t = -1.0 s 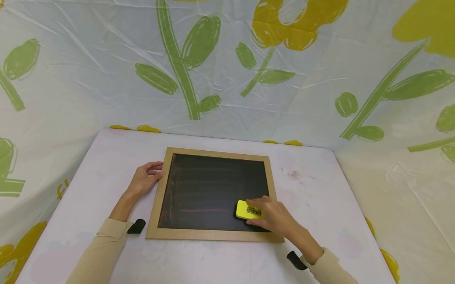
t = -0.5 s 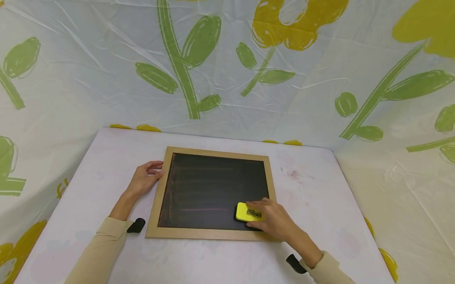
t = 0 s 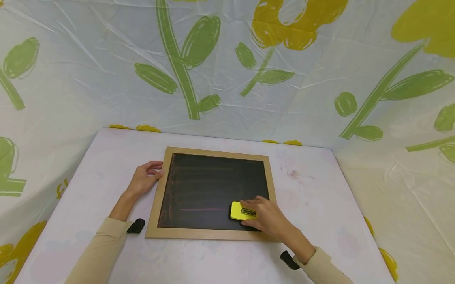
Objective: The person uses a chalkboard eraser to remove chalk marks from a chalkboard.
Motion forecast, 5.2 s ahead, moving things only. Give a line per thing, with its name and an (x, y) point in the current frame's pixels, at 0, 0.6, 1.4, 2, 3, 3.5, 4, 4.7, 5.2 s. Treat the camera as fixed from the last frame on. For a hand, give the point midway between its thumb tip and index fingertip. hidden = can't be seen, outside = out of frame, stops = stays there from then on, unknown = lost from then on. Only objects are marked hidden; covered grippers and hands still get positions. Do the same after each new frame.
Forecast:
yellow chalkboard eraser: (244, 211) (235, 209) (221, 207) (208, 207) (190, 209) (202, 209) (216, 209) (236, 210) (245, 211)
right hand: (248, 214) (239, 212) (225, 209) (212, 210) (194, 212) (207, 211) (221, 211) (241, 212) (249, 213)

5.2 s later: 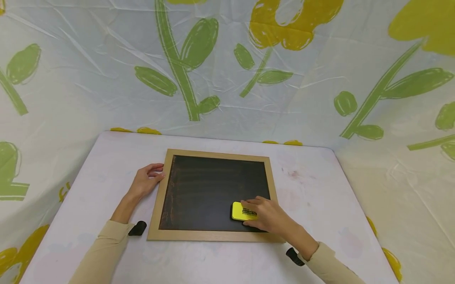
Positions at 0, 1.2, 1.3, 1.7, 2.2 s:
yellow chalkboard eraser: (245, 211) (267, 186) (268, 184) (276, 181) (286, 174)
right hand: (250, 214) (273, 188) (275, 186) (280, 181) (292, 172)

